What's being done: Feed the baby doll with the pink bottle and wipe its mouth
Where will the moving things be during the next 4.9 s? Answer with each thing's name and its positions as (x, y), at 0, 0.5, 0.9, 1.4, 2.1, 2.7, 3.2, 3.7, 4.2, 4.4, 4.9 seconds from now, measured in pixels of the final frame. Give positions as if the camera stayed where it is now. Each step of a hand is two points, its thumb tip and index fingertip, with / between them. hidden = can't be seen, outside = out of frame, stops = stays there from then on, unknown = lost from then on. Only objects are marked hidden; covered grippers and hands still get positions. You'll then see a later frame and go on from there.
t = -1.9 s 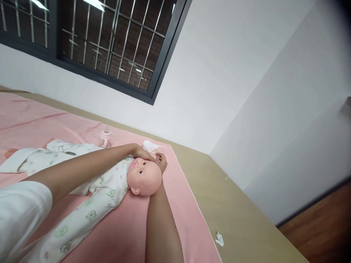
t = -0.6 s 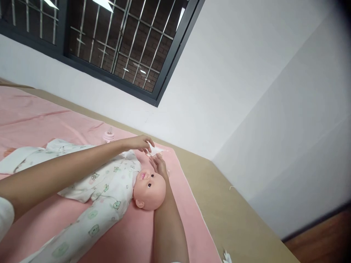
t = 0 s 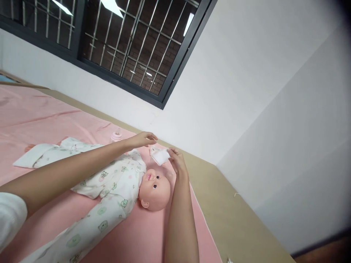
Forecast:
white tissue: (161, 157) (155, 169) (130, 156) (133, 176) (135, 174) (137, 173) (138, 175) (138, 176) (138, 170) (138, 155) (136, 156)
left hand: (158, 143)/(157, 140) (156, 157)/(156, 160) (145, 142)/(143, 147) (144, 173)/(145, 173) (142, 169)/(146, 173) (144, 166)/(147, 171) (147, 168)/(150, 173) (147, 168)/(151, 174) (148, 161)/(150, 164) (148, 149)/(149, 149) (146, 148)/(148, 148)
right hand: (168, 149)/(168, 150) (164, 160)/(164, 152) (174, 147)/(170, 145) (161, 161)/(159, 159) (162, 162)/(159, 160) (162, 162)/(160, 160) (162, 162)/(160, 160) (162, 162)/(159, 160) (166, 157)/(164, 155) (170, 146)/(169, 141) (151, 148)/(147, 140)

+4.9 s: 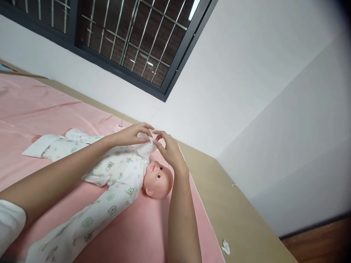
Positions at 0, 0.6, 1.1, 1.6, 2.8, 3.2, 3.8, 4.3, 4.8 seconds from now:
white tissue: (146, 148) (154, 152) (161, 130) (153, 139) (153, 153) stops
pink baby bottle: (120, 127) (120, 127) (120, 127) (120, 127) (119, 132) (124, 124) (148, 140) (154, 135) (178, 142)
clear bottle cap: (172, 166) (172, 166) hidden hidden (177, 157) (172, 141) (160, 131) (159, 122) (186, 135)
left hand: (151, 141)/(153, 140) (143, 127)/(146, 127) (135, 120)/(138, 121) (127, 119)/(129, 117) (116, 136)/(121, 125) (127, 128)/(127, 115) (150, 146)/(156, 123) (154, 141)/(156, 122) (153, 142)/(155, 132)
right hand: (156, 141)/(152, 133) (169, 148)/(162, 148) (175, 139)/(176, 132) (164, 147)/(164, 142) (171, 159)/(176, 153) (168, 144)/(174, 137) (159, 137)/(165, 122) (149, 148)/(163, 126) (169, 144)/(180, 139)

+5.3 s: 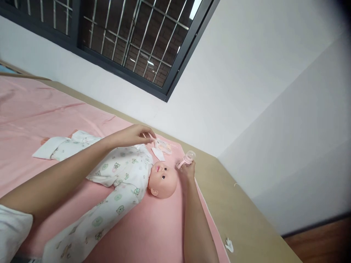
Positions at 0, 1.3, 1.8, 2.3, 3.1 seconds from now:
pink baby bottle: hidden (185, 162) (185, 162) (185, 160) (166, 140)
clear bottle cap: hidden (191, 155) (191, 155) (190, 155) (175, 130)
left hand: (155, 141)/(155, 140) (171, 193)/(180, 189) unknown

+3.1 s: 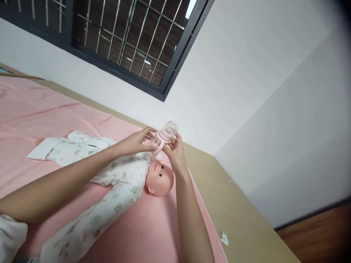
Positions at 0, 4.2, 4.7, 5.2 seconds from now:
pink baby bottle: (163, 139) (118, 133) stops
clear bottle cap: (171, 129) (181, 168) stops
left hand: (157, 149)/(158, 133) (176, 156)/(170, 170) (174, 160)/(169, 168) (139, 124)/(139, 124)

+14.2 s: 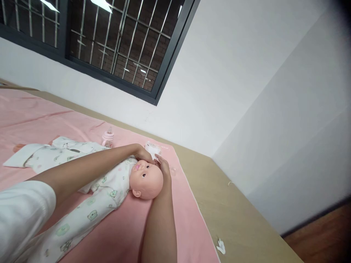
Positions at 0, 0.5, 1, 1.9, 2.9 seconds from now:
white tissue: (152, 152) (164, 156) (158, 148) (133, 146) (128, 152)
left hand: (155, 171)/(153, 175) (156, 172)/(152, 175) (151, 147)/(152, 142) (138, 142)/(139, 144) (124, 145)/(133, 150)
right hand: (159, 155)/(153, 157) (167, 157)/(167, 153) (164, 147)/(165, 139) (145, 143)/(146, 131) (151, 136)/(148, 130)

